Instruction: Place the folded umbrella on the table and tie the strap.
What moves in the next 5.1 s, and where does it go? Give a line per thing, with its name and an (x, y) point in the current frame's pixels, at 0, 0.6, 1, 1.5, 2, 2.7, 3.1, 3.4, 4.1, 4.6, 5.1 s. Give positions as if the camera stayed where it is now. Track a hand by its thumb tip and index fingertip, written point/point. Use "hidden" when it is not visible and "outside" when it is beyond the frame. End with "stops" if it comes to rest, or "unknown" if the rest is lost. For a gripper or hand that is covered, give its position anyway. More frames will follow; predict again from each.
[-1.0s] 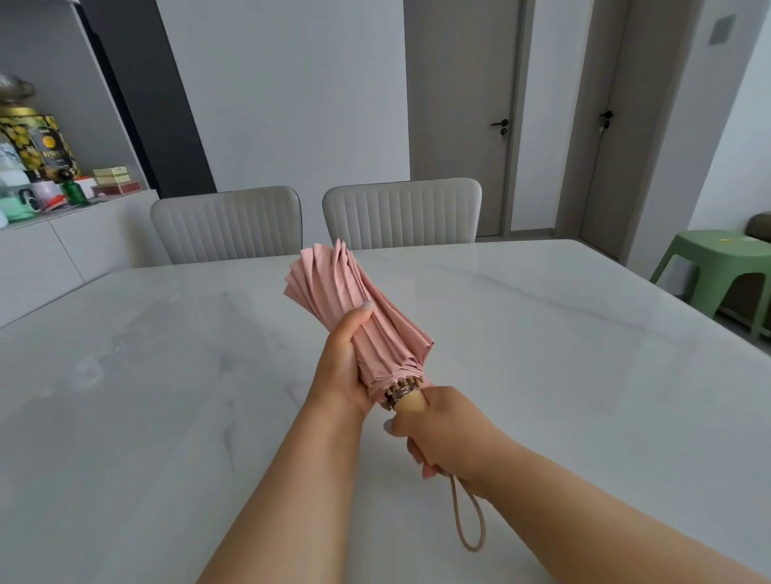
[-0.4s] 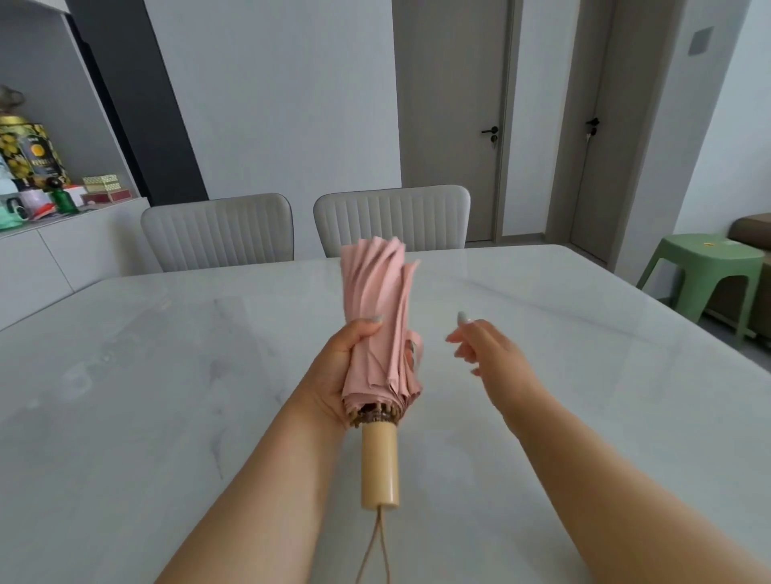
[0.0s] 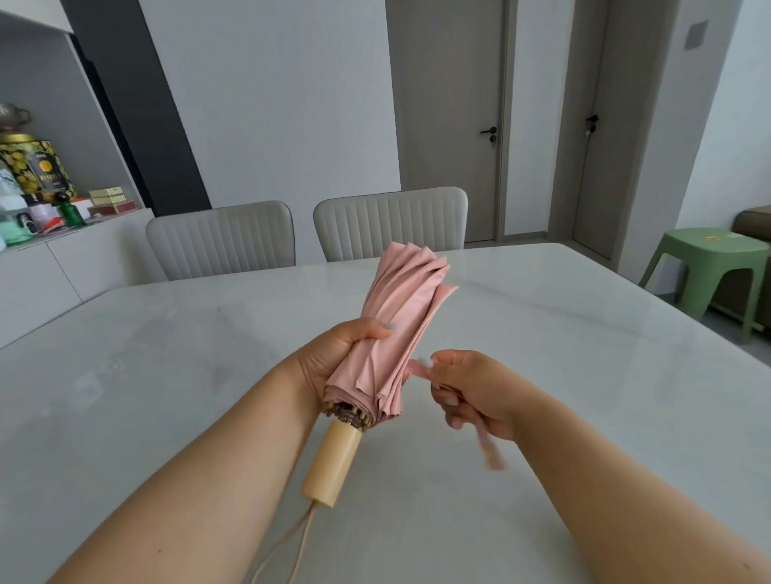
pink folding umbrella with wooden handle: (376, 361) (400, 379) (414, 383) (421, 381) (422, 385) (426, 386) (427, 394) (425, 395) (435, 411) (432, 410) (433, 396)
left hand: (399, 342)/(413, 354) (427, 379)/(404, 354) (423, 356)/(412, 339) (438, 386)/(436, 377) (433, 367)/(439, 374) (444, 397)/(417, 322) (421, 425)/(391, 394) (425, 422)/(395, 403) (439, 430)/(408, 390) (434, 425)/(401, 403) (434, 418)/(397, 385)
right hand: (412, 361)/(440, 386) (428, 391)/(447, 413) (440, 386)/(448, 404) (430, 368)/(416, 381) (425, 383)/(423, 350) (428, 349)/(426, 348) (429, 352)/(433, 360) (428, 368)/(424, 380) (430, 376)/(431, 378) (443, 376)/(430, 384) (449, 397)/(440, 407)

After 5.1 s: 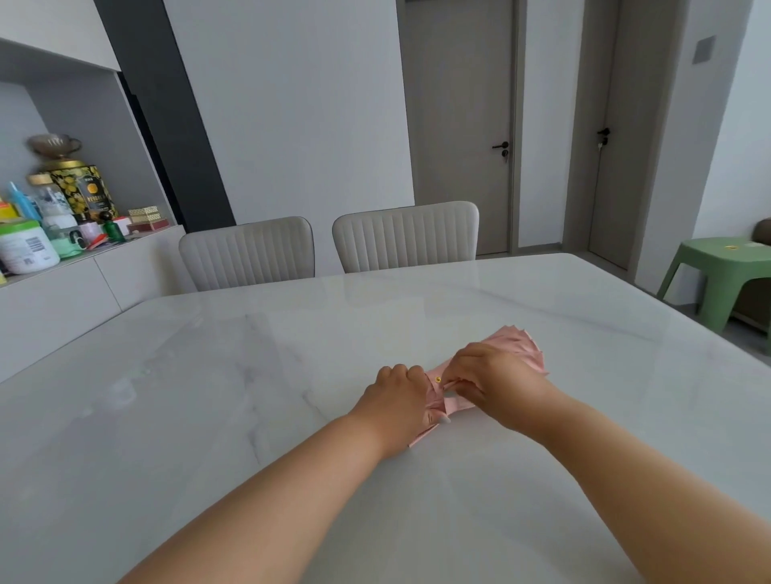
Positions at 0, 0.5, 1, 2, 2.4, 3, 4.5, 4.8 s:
pink folding umbrella with wooden handle: (446, 391) (446, 396) (446, 398) (421, 361) (437, 370) (461, 343) (353, 347) (300, 354)
left hand: (447, 412)/(413, 383) (454, 432)/(410, 395) (456, 436)/(415, 406) (415, 364)/(416, 386) (445, 390)/(438, 355) (348, 275)/(339, 299) (368, 346)/(352, 328) (312, 354)/(295, 336)
right hand: (460, 390)/(451, 399) (448, 380)/(444, 382) (449, 382)/(457, 378) (478, 338)/(495, 282) (502, 323)/(497, 330) (544, 313)/(543, 312) (402, 278)/(400, 290) (338, 303)/(341, 312)

